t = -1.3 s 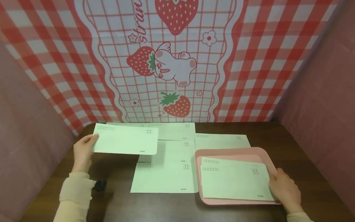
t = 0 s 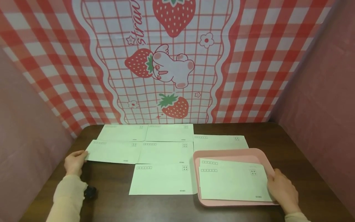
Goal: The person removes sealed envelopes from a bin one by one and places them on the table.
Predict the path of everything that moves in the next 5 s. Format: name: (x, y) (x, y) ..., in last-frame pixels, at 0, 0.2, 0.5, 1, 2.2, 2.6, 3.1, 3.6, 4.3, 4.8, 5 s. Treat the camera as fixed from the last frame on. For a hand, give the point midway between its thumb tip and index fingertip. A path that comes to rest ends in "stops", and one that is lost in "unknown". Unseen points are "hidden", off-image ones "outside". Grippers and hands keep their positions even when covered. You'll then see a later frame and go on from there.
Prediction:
pale green envelope: (235, 183) (235, 183) (235, 183) (235, 183) (235, 181) (236, 182) (235, 179) (233, 175) (225, 172) (211, 164) (204, 164)
left hand: (89, 151) (89, 153) (100, 146) (193, 161) (212, 179) (214, 176) (208, 161) (209, 165) (203, 157) (186, 150) (178, 148)

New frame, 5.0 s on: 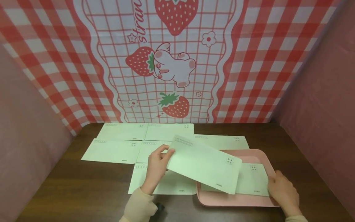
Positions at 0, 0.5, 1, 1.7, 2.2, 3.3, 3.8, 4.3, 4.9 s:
pale green envelope: (204, 164) (170, 149) (131, 153) (104, 169) (103, 171) hidden (104, 174) stops
pale green envelope: (251, 179) (251, 179) (251, 179) (251, 179) (251, 179) (251, 179) (251, 179) (251, 179) (236, 177)
left hand: (178, 148) (142, 141) (104, 147) (83, 161) (79, 164) unknown

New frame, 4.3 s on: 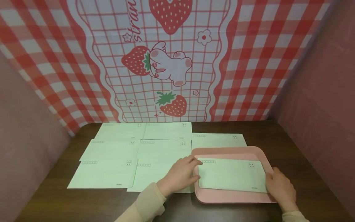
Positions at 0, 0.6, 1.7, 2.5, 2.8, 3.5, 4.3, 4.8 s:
pale green envelope: (232, 175) (233, 175) (233, 173) (232, 167) (232, 166) (229, 161) (191, 152) (168, 159)
left hand: (203, 168) (210, 171) (212, 166) (206, 152) (209, 157) (204, 148) (165, 145) (143, 154)

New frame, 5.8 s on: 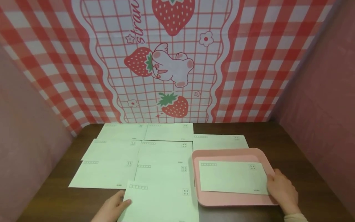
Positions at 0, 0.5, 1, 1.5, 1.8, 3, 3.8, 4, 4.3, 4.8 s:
pale green envelope: (159, 202) (160, 207) (160, 208) (170, 212) stops
pale green envelope: (234, 178) (234, 178) (234, 178) (234, 178) (234, 178) (235, 179) (235, 176) (236, 172) (234, 167) hidden
left hand: (136, 197) (135, 206) (135, 209) (171, 187) (203, 177) (215, 173) (213, 158) (215, 163) (212, 159) unknown

